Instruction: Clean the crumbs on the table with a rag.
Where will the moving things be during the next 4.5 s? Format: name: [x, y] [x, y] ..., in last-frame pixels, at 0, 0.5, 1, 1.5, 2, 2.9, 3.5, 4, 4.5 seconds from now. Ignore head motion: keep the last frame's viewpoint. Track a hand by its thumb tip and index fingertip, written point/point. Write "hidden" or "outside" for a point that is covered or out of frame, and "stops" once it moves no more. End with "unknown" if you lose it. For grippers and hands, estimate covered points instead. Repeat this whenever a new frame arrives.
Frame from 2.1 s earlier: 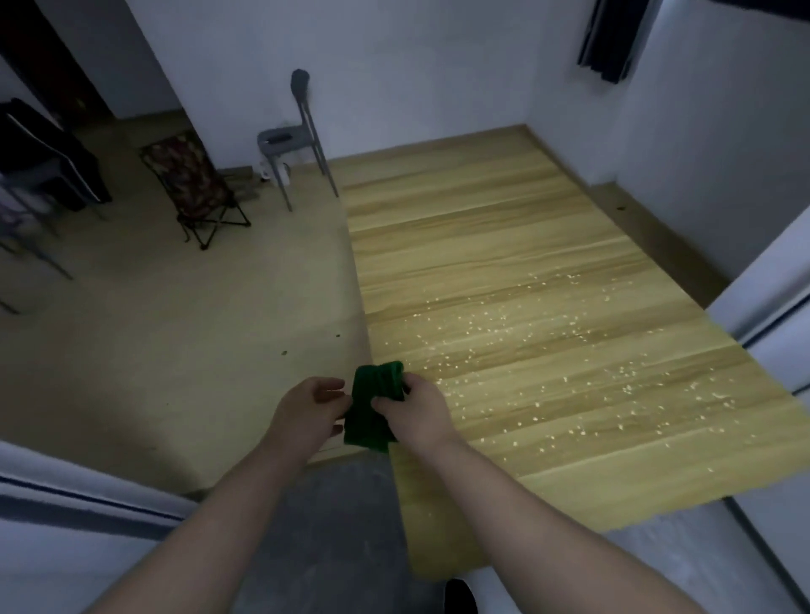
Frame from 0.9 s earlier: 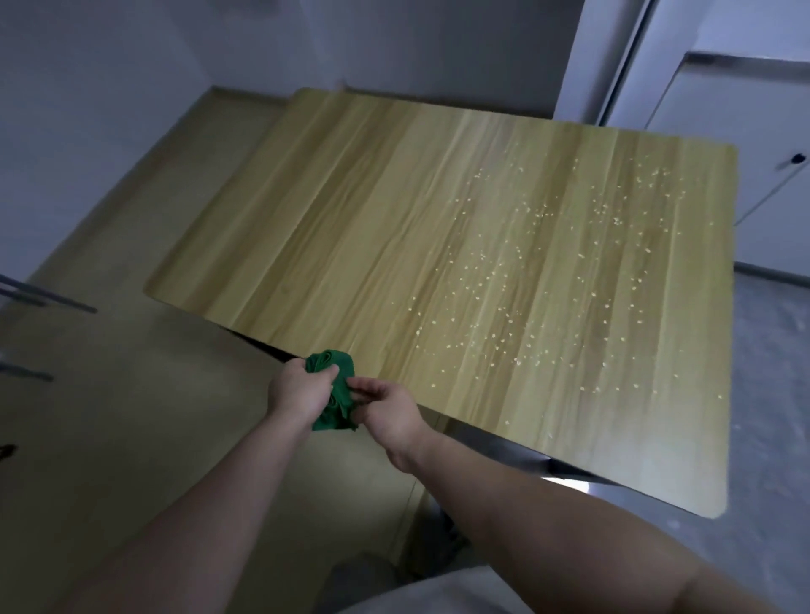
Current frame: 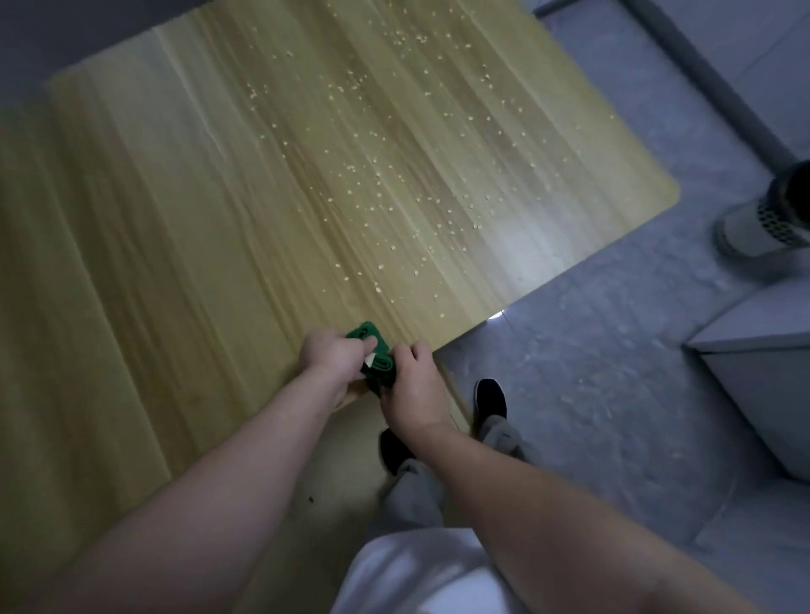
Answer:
green rag: [373, 353] [489, 291] [602, 210] [652, 169] [604, 207] [261, 348] [346, 307] [493, 221] [589, 157]
pale crumbs: [386, 139] [394, 126] [389, 126] [389, 120] [398, 122] [398, 122] [374, 120] [387, 99] [421, 74]
left hand: [375, 344]/[366, 346] [489, 280]/[481, 283] [601, 203]/[591, 207] [656, 161]/[644, 164] [604, 195]/[588, 198] [259, 328]/[245, 334] [345, 303]/[340, 303] [487, 218]/[486, 217] [580, 152]/[580, 150]
right hand: [386, 381]/[391, 367] [504, 315]/[508, 303] [620, 236]/[621, 220] [672, 191]/[673, 179] [613, 240]/[634, 215] [276, 366]/[285, 353] [369, 325]/[369, 313] [517, 240]/[520, 227] [611, 171]/[620, 159]

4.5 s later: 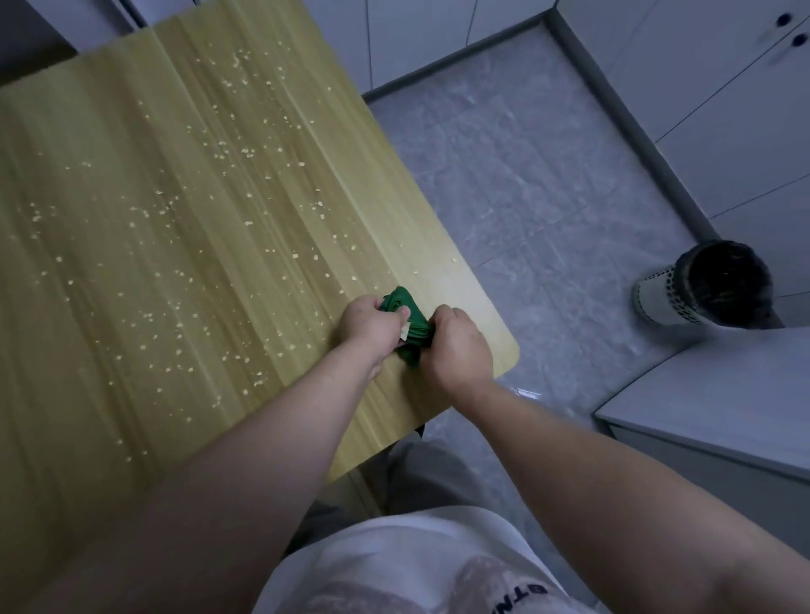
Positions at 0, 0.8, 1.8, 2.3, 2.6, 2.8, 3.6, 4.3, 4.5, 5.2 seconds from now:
green rag: [409, 323] [313, 379] [60, 485] [245, 363] [323, 305] [359, 281] [182, 349] [38, 415] [90, 381] [297, 268]
pale crumbs: [209, 228] [173, 253] [138, 271] [169, 225] [183, 196] [190, 193] [148, 207] [144, 225] [154, 217] [177, 184]
left hand: [405, 312]/[401, 312] [310, 370]/[306, 371] [64, 473]/[64, 465] [246, 356]/[242, 350] [322, 300]/[315, 295] [359, 274]/[349, 269] [184, 338]/[177, 336] [49, 395]/[35, 397] [99, 368]/[94, 368] [298, 255]/[288, 256]
right hand: [430, 342]/[436, 332] [329, 411]/[337, 401] [83, 512]/[78, 503] [265, 391]/[265, 380] [340, 334]/[342, 323] [378, 308]/[380, 299] [199, 379]/[204, 368] [52, 432]/[55, 419] [107, 401]/[104, 391] [315, 297]/[318, 284]

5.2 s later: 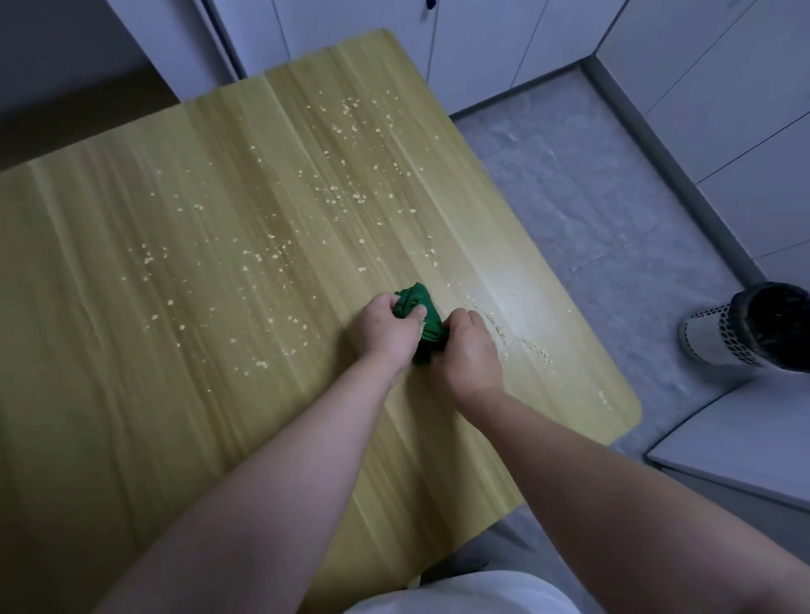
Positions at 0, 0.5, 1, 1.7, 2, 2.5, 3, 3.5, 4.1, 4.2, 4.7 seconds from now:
green rag: [423, 319] [448, 301] [285, 366] [151, 416] [201, 382] [345, 308] [404, 273] [260, 338] [62, 404] [78, 395] [212, 300]
pale crumbs: [316, 234] [324, 229] [324, 229] [327, 243] [334, 234] [338, 221] [338, 214] [362, 219] [362, 219] [360, 223] [370, 223]
left hand: [423, 306]/[411, 306] [448, 293]/[436, 292] [286, 351]/[271, 356] [154, 396]/[143, 396] [204, 366]/[190, 363] [347, 291]/[339, 292] [399, 266]/[396, 261] [257, 327]/[250, 325] [56, 390]/[49, 389] [73, 380]/[68, 380] [211, 289]/[205, 286]
right hand: [442, 350]/[446, 336] [466, 332]/[469, 321] [305, 403]/[314, 384] [177, 441]/[179, 455] [224, 410]/[229, 421] [363, 334]/[371, 343] [418, 304]/[427, 311] [277, 374]/[292, 382] [91, 433]/[100, 438] [108, 421]/[116, 428] [238, 326]/[244, 334]

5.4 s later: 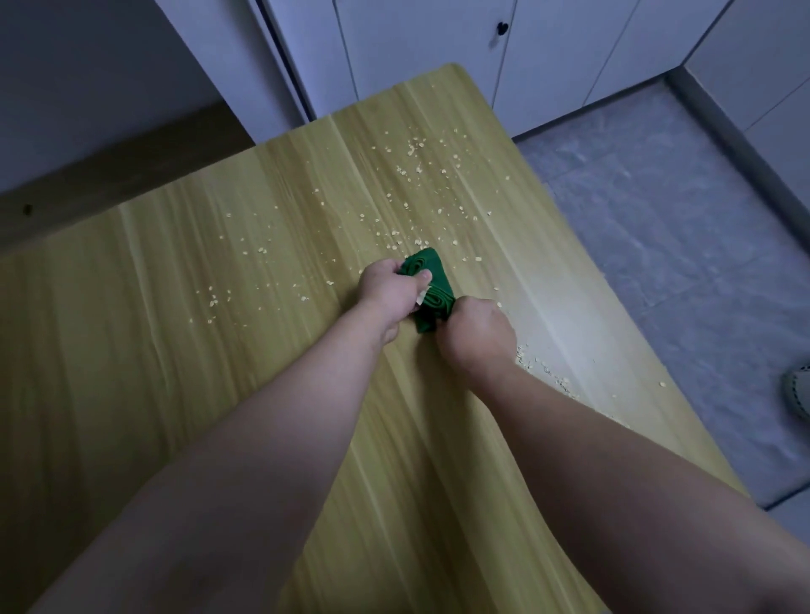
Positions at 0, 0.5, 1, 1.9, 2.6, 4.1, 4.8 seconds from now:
green rag: [430, 286] [309, 338] [125, 404] [330, 279] [356, 264] [316, 229] [351, 210]
pale crumbs: [411, 228] [440, 267] [440, 267] [425, 267] [418, 249] [418, 251] [418, 210]
left hand: [428, 278]/[423, 274] [306, 325]/[296, 325] [113, 356]/[110, 394] [329, 256]/[326, 265] [348, 242]/[349, 250] [311, 203]/[305, 212] [343, 183]/[339, 195]
right hand: [447, 317]/[456, 324] [324, 376]/[339, 382] [160, 432]/[162, 443] [348, 306]/[350, 313] [373, 300]/[380, 306] [330, 254]/[336, 262] [363, 243]/[369, 251]

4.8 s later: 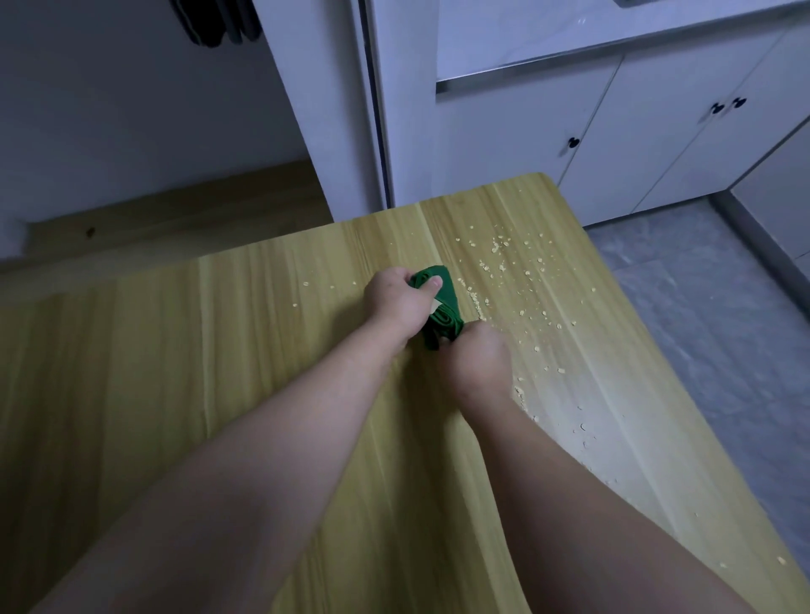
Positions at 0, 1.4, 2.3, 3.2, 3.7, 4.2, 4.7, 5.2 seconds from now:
green rag: [439, 304] [336, 274] [386, 254] [256, 256] [408, 220] [441, 212] [459, 319] outside
pale crumbs: [513, 317] [498, 343] [499, 324] [499, 324] [490, 268] [604, 410] stops
left hand: [435, 276]/[427, 286] [337, 252]/[329, 259] [385, 227]/[375, 239] [258, 232]/[252, 238] [415, 197]/[406, 207] [443, 186]/[432, 199] [435, 303]/[445, 297] outside
right hand: [446, 339]/[452, 349] [358, 298]/[352, 303] [392, 289]/[398, 294] [277, 272]/[268, 281] [422, 244]/[416, 246] [444, 243]/[445, 249] [508, 392]/[493, 384] outside

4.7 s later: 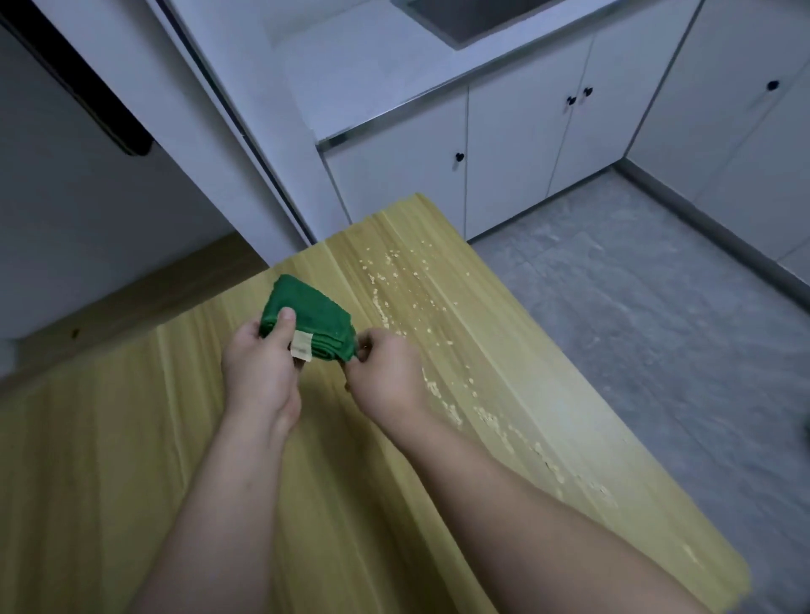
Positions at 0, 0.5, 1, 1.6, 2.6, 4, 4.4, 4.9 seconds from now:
green rag: [310, 320] [647, 608] outside outside outside outside outside outside
left hand: [288, 313]/[294, 308] outside/[602, 604] outside outside outside outside outside outside
right hand: [364, 363]/[350, 360] outside outside outside outside outside outside outside

